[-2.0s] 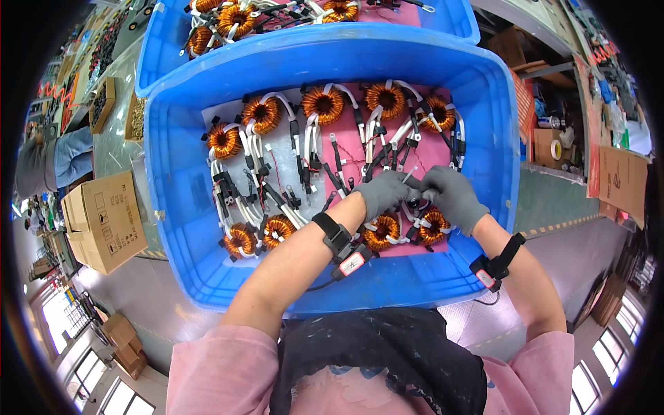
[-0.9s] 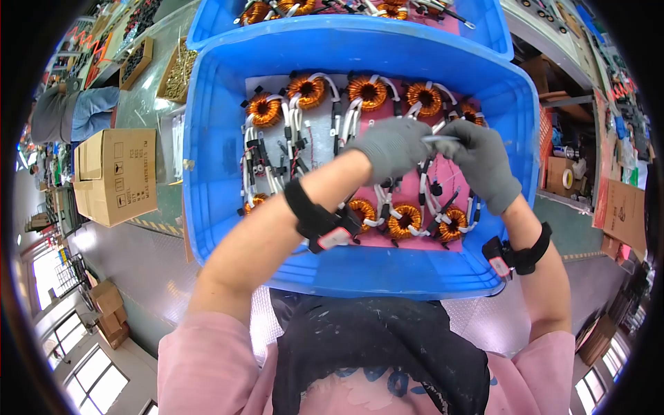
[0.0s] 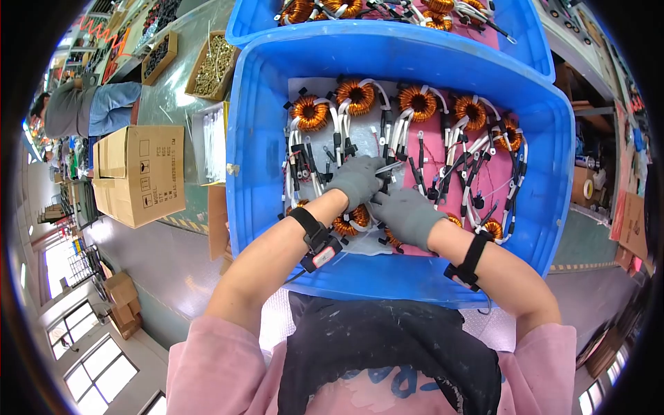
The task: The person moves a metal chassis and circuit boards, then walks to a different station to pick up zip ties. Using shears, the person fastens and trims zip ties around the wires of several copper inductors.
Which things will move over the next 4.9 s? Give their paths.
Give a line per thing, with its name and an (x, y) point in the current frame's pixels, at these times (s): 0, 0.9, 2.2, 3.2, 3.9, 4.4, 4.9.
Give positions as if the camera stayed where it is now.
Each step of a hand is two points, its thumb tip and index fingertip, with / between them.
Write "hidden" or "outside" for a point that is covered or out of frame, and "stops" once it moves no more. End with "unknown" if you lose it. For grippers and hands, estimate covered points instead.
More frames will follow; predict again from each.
white zip tie: (388, 167) hidden (370, 173) (373, 178) (373, 177) (304, 117) hidden
white zip tie: hidden (408, 192) (376, 212) (378, 192) (374, 190) hidden hidden
left hand: (376, 182)/(380, 167) (373, 202)/(380, 185) (370, 197)/(370, 184) (377, 199)/(375, 198) (379, 199)/(374, 197) (327, 117)/(340, 126) (308, 147)/(310, 147)
right hand: (388, 217)/(380, 212) (429, 220)/(424, 218) (381, 227)/(379, 226) (389, 187)/(384, 177) (387, 195)/(383, 188) (371, 175)/(373, 159) (390, 204)/(389, 198)

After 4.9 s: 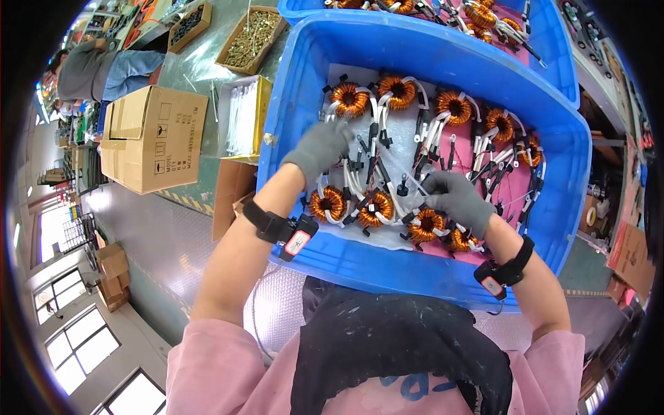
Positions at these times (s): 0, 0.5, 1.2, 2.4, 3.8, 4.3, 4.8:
white zip tie: (408, 174) (413, 178) (420, 173) (374, 198) (360, 192) (364, 160) (362, 161)
left hand: (350, 131)/(349, 132) (361, 169)/(360, 166) (363, 163)/(356, 153) (350, 164)/(355, 161) (364, 170)/(358, 160) (361, 155)/(359, 160) (364, 162)/(360, 168)
right hand: (424, 199)/(422, 193) (425, 201)/(418, 190) (435, 203)/(430, 199) (394, 228)/(392, 227) (367, 210)/(370, 203) (378, 174)/(373, 171) (373, 158)/(368, 152)

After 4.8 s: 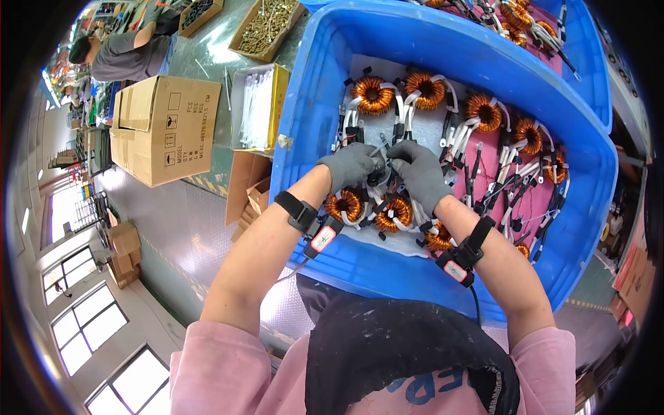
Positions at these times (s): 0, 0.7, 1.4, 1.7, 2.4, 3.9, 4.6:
copper toroidal inductor with leads: (344, 205) (344, 205) (344, 205) (344, 205) (344, 204) (454, 237) (466, 225)
white zip tie: (377, 150) (367, 108) (348, 41) (342, 41) (447, 182) (511, 136) (485, 204)
left hand: (385, 165)/(381, 171) (379, 173)/(380, 175) (374, 50)/(389, 64) outside/(389, 15) (329, 186)/(325, 184) (458, 221)/(451, 205) (458, 154)/(459, 164)
right hand: (395, 162)/(390, 155) (393, 164)/(392, 156) (403, 124)/(401, 122) (389, 125)/(390, 129) (461, 181)/(461, 174) (526, 193)/(520, 186) (506, 241)/(501, 240)

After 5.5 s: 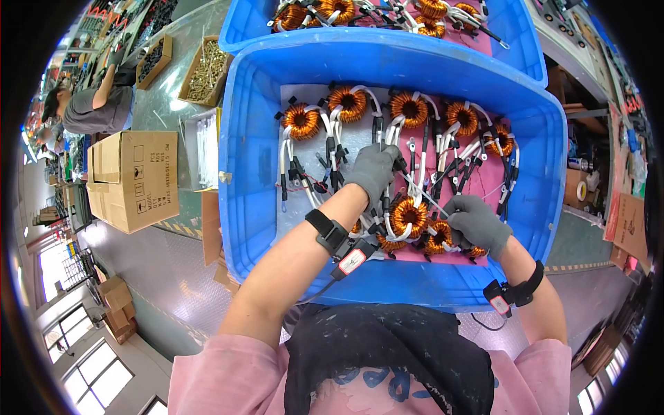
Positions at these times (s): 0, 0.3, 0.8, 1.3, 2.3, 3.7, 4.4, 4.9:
orange-handled shears: hidden hidden hidden hidden hidden hidden (474, 224) (440, 189)
white zip tie: (424, 193) (426, 193) (412, 175) (416, 168) hidden hidden hidden hidden
left hand: (395, 149)/(396, 158) (397, 148)/(399, 158) (410, 167)/(404, 165) (416, 172)/(420, 178) (416, 189)/(424, 187) (170, 67)/(161, 58) (397, 146)/(399, 127) (434, 157)/(430, 153)
right hand: (453, 220)/(446, 221) (454, 221)/(447, 222) (433, 200)/(430, 195) (433, 163)/(424, 153) (433, 177)/(423, 176) (409, 167)/(413, 125) (463, 230)/(476, 200) (434, 200)/(447, 187)

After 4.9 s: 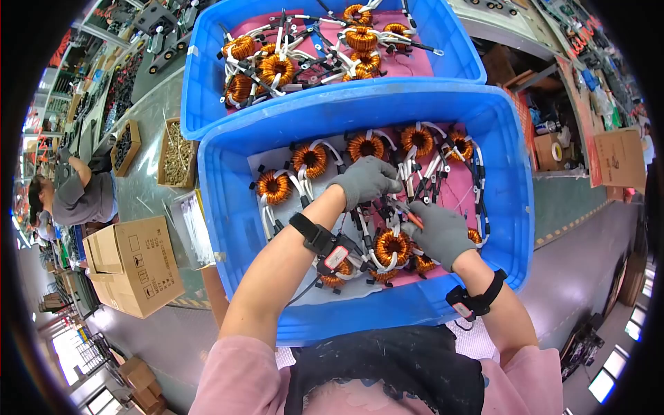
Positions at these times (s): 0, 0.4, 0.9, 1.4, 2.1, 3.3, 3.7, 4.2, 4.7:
orange-handled shears: (411, 216) (472, 232) (468, 228) (425, 225) (426, 233) (355, 241) (349, 244) (362, 243) (319, 250)
left hand: (398, 189)/(394, 185) (440, 170)/(437, 167) (458, 199)/(454, 199) (410, 187)/(404, 189) (412, 187)/(411, 190) (338, 229)/(340, 229) (333, 231)/(339, 231) (297, 224)/(298, 218) (292, 253)/(297, 248)
right hand: (407, 228)/(417, 211) (468, 243)/(479, 231) (464, 238)/(473, 233) (426, 235)/(438, 229) (424, 242)/(435, 237) (371, 240)/(371, 233) (366, 247)/(364, 242) (369, 249)/(370, 232) (332, 256)/(338, 240)

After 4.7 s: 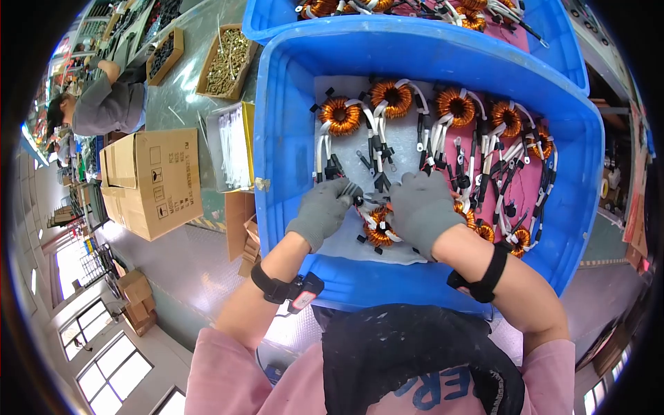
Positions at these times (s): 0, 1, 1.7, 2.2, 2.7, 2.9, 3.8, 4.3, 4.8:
copper toroidal inductor with leads: (454, 225) (454, 225) (454, 225) (454, 225) (474, 243) (593, 144) hidden hidden hidden
copper toroidal inductor with leads: (482, 233) (482, 233) (482, 233) (482, 233) (482, 233) (482, 233) (482, 249) (614, 144) hidden
orange-handled shears: (382, 203) (446, 122) hidden hidden hidden hidden hidden hidden hidden
left hand: (347, 198)/(352, 193) (227, 216)/(229, 211) (207, 219)/(210, 208) (386, 245)/(405, 217) (396, 239)/(413, 219) (395, 252)/(415, 225) (386, 218)/(396, 214) (413, 239)/(432, 202) (430, 208)/(453, 189)
right hand: (395, 214)/(405, 197) (450, 146)/(448, 135) (255, 91)/(238, 80) (463, 239)/(435, 215) (502, 250)/(468, 246) (591, 174)/(616, 131) (475, 239)/(462, 235) unknown

